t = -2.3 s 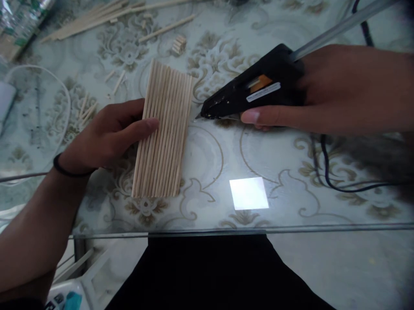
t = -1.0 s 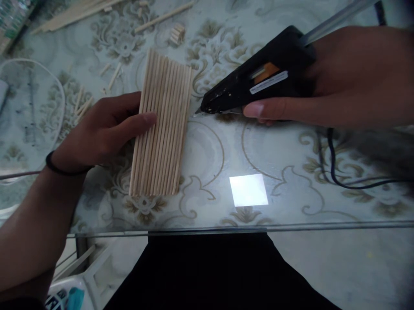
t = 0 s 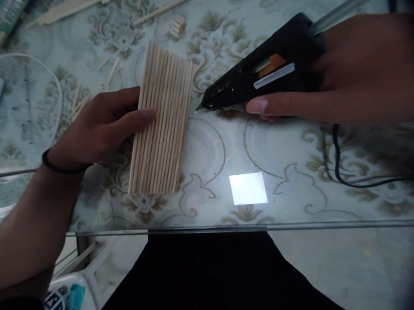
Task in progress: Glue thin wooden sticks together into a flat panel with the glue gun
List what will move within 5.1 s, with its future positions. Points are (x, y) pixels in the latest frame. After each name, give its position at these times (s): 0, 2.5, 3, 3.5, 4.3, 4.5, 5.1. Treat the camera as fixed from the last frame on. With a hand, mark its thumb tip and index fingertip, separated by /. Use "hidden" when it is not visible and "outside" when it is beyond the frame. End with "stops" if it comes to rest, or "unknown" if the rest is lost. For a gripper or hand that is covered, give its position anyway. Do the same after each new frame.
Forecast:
wooden stick panel: (161, 121) (156, 130) stops
right hand: (247, 106)/(272, 103) (249, 91)/(254, 97) unknown

